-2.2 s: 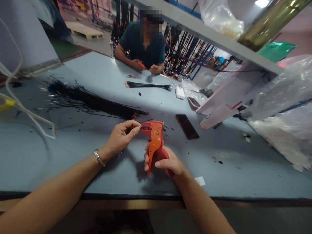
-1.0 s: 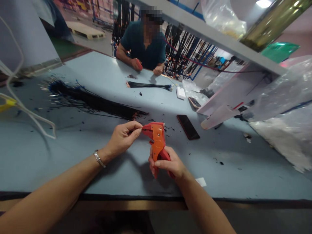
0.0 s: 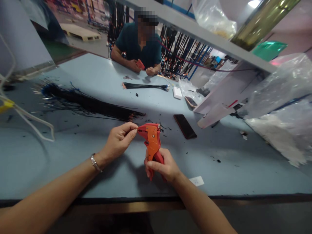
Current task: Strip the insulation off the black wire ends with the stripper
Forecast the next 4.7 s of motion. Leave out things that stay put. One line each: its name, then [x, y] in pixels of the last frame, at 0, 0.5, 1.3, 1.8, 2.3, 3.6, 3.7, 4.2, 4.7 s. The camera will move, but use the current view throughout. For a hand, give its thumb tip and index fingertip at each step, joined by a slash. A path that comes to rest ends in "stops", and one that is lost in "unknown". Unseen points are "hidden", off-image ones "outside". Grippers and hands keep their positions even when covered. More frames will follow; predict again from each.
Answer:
orange and red wire stripper: [153, 145] [153, 142] [155, 141] [157, 139] [145, 146] [149, 144] [149, 144] [149, 142] [150, 140]
left hand: [138, 130]/[139, 134] [139, 130]/[139, 133] [137, 128]/[136, 133] [139, 132]/[137, 137] [144, 138]/[141, 137] [150, 142]/[149, 141] [150, 143]/[149, 141] [148, 143]/[147, 141] [148, 140]/[146, 142]
right hand: [146, 164]/[148, 162] [147, 160]/[148, 155] [151, 157]/[149, 147] [150, 156]/[150, 144] [152, 152]/[150, 138] [154, 150]/[153, 139] [154, 150]/[154, 140] [155, 150]/[155, 143] [156, 151]/[154, 146]

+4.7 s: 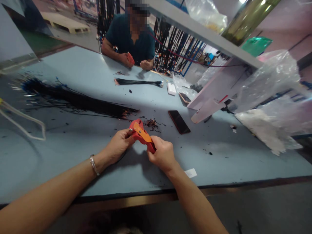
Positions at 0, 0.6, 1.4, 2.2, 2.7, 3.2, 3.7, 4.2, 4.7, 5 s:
orange and red wire stripper: [145, 137] [158, 130] [152, 134] [145, 139] [149, 136] [148, 138] [149, 138] [152, 136] [150, 137] [149, 138]
single black wire: hidden [136, 130] [133, 125] stops
left hand: [142, 136]/[141, 139] [137, 130]/[136, 133] [133, 128]/[133, 128] [132, 127]/[131, 129] [132, 126]/[131, 128] [131, 125]/[132, 127] stops
right hand: [151, 147]/[148, 142] [161, 139]/[149, 136] [155, 142]/[144, 140] [146, 157]/[139, 149] [149, 153]/[143, 145] [152, 157]/[140, 149] [150, 153]/[145, 151] [150, 152]/[147, 150] [149, 153]/[145, 151] [148, 154]/[145, 152]

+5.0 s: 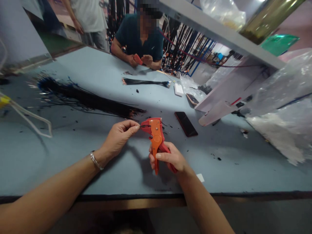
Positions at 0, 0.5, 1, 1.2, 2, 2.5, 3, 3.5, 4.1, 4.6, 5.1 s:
orange and red wire stripper: [156, 139] [157, 140] [157, 141] [156, 141] [156, 138] [160, 135] [157, 138] [147, 143] [144, 146] [151, 140] [156, 136]
single black wire: [140, 125] [140, 126] [140, 127] [140, 127] [140, 125] [137, 123] [140, 128] [142, 128] [145, 129] [144, 130] [143, 131]
left hand: [140, 127]/[140, 129] [141, 128]/[139, 130] [140, 127]/[138, 131] [140, 127]/[138, 131] [140, 127]/[139, 130] [137, 124]/[135, 127] [140, 129]/[136, 133] [144, 130]/[141, 131] [143, 132]/[141, 130] [147, 132]/[145, 133] [139, 134]/[140, 138]
right hand: [155, 156]/[152, 153] [155, 158]/[153, 155] [153, 158]/[153, 156] [151, 158]/[151, 156] [150, 154]/[151, 154] [157, 151]/[153, 144] [151, 155]/[150, 147] [154, 151]/[152, 137] [152, 150]/[151, 137] [152, 151]/[151, 138] [152, 153]/[148, 144]

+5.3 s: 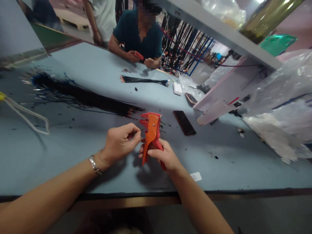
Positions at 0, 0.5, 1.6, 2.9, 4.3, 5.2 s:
right hand: [147, 152]/[144, 142] [145, 152]/[143, 145] [144, 148]/[145, 146] stops

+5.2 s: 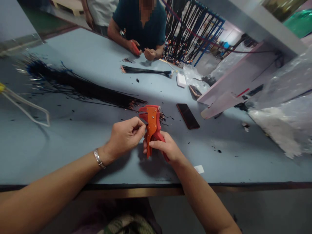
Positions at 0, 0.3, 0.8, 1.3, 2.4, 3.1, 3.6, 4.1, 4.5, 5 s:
orange and red wire stripper: [153, 127] [152, 127] [153, 127] [165, 122] [160, 124] [162, 124] [146, 136] stops
single black wire: [146, 126] [146, 127] [146, 126] [141, 119] [137, 112] [138, 112] [135, 113] [137, 115] [134, 114] [132, 112]
left hand: [142, 128]/[142, 132] [143, 129]/[142, 134] [143, 128]/[143, 132] [140, 121]/[140, 126] [136, 113]/[135, 114] [134, 115]/[136, 115] [132, 113]/[132, 116] [135, 118]/[135, 119] [131, 117]/[133, 119] [128, 115]/[130, 117]
right hand: [148, 144]/[148, 141] [147, 143]/[149, 142] [144, 141]/[151, 142] [167, 130]/[159, 126] [155, 137]/[156, 137] [159, 136]/[164, 123] [154, 136]/[153, 131] [132, 157]/[133, 164] [81, 222]/[85, 219] [72, 202]/[68, 200]

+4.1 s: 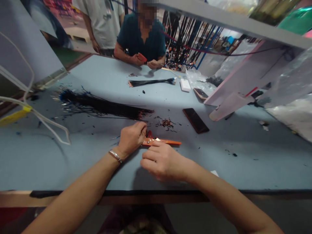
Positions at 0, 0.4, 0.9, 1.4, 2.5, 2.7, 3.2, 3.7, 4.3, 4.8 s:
single black wire: [147, 124] [145, 124] [142, 122] [141, 122] [155, 136] [157, 131] [150, 124] [155, 127] [191, 100] [210, 108]
left hand: [145, 128]/[145, 129] [142, 127]/[143, 128] [139, 126]/[141, 127] [138, 124]/[139, 125] [152, 137]/[153, 139] [149, 134]/[151, 136] [142, 124]/[142, 126] [147, 129]/[150, 121] [134, 127]/[139, 111] [135, 126]/[141, 115]
right hand: [147, 164]/[148, 170] [107, 223]/[111, 220] [100, 205]/[96, 203] unknown

